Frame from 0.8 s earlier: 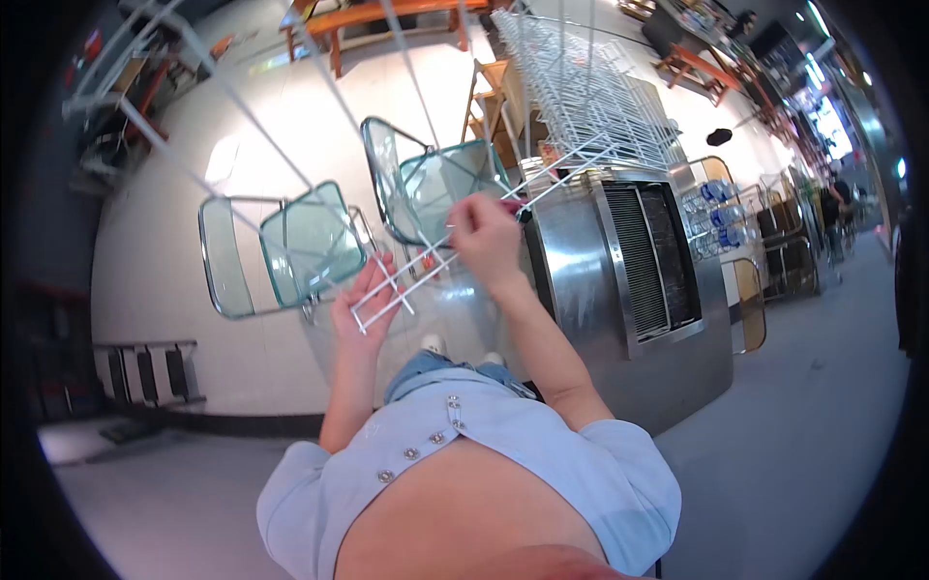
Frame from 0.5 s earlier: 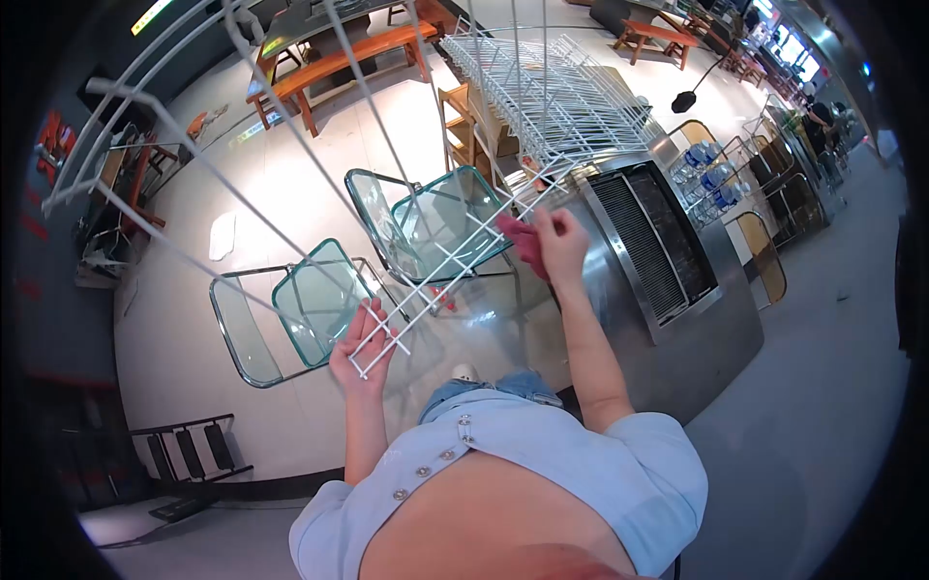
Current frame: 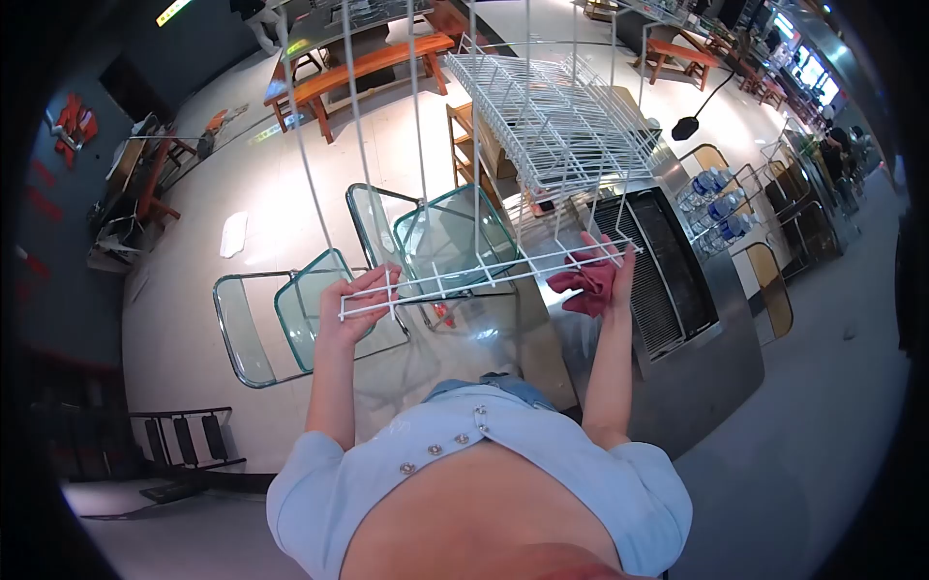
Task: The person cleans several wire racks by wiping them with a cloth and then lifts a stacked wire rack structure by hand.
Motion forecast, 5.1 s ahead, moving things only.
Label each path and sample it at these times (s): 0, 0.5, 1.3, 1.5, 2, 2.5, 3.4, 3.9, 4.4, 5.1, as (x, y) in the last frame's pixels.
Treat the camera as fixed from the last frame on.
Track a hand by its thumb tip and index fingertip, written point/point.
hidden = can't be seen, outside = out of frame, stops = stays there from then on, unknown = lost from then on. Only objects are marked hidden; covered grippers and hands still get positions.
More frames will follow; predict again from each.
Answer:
white wire rack: (464, 130) (514, 121) (557, 72) (555, 70) (543, 82) (559, 77) (539, 106) (534, 106) (548, 121) (550, 115)
red cloth: (584, 286) (581, 277) (576, 184) (575, 185) (564, 164) (574, 166) (592, 204) (626, 195) (633, 201) (633, 229)
left hand: (345, 287)/(385, 266) (316, 174)/(374, 150) outside/(469, 4) outside/(488, 4) (483, 11)/(473, 24) (500, 44)/(491, 32) (446, 43)/(449, 54) (426, 65)/(435, 89) (467, 67)/(460, 90) (451, 51)/(442, 76)
right hand: (624, 243)/(595, 237) (610, 246)/(592, 244) (603, 152)/(594, 141) (583, 158)/(595, 141) (563, 143)/(576, 123) (590, 145)/(580, 140) (604, 176)/(595, 183) (636, 160)/(615, 167) (645, 177)/(623, 184) (645, 199)/(634, 202)

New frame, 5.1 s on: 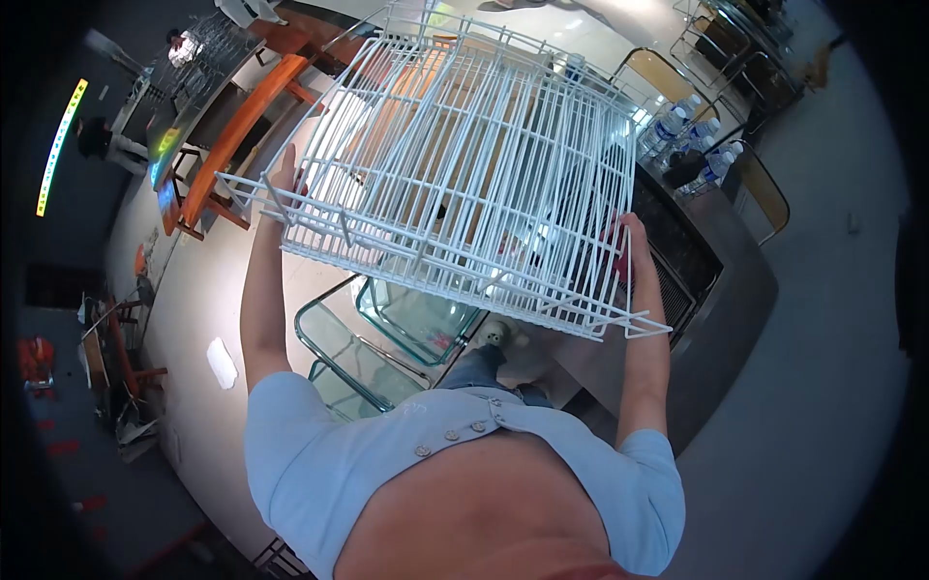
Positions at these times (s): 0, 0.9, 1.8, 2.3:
white wire rack: (464, 167) (465, 158) (474, 152) (495, 182)
red cloth: (618, 258) (603, 243) (595, 217) (621, 248)
stack of white wire racks: (467, 186) (468, 173) (475, 168) (493, 198)
left hand: (291, 146)/(303, 180) (324, 150)/(323, 174) (331, 154)/(337, 162) (323, 187)/(330, 183)
right hand: (623, 215)/(609, 217) (597, 183)/(582, 194) (597, 180)/(576, 188) (636, 214)/(618, 223)

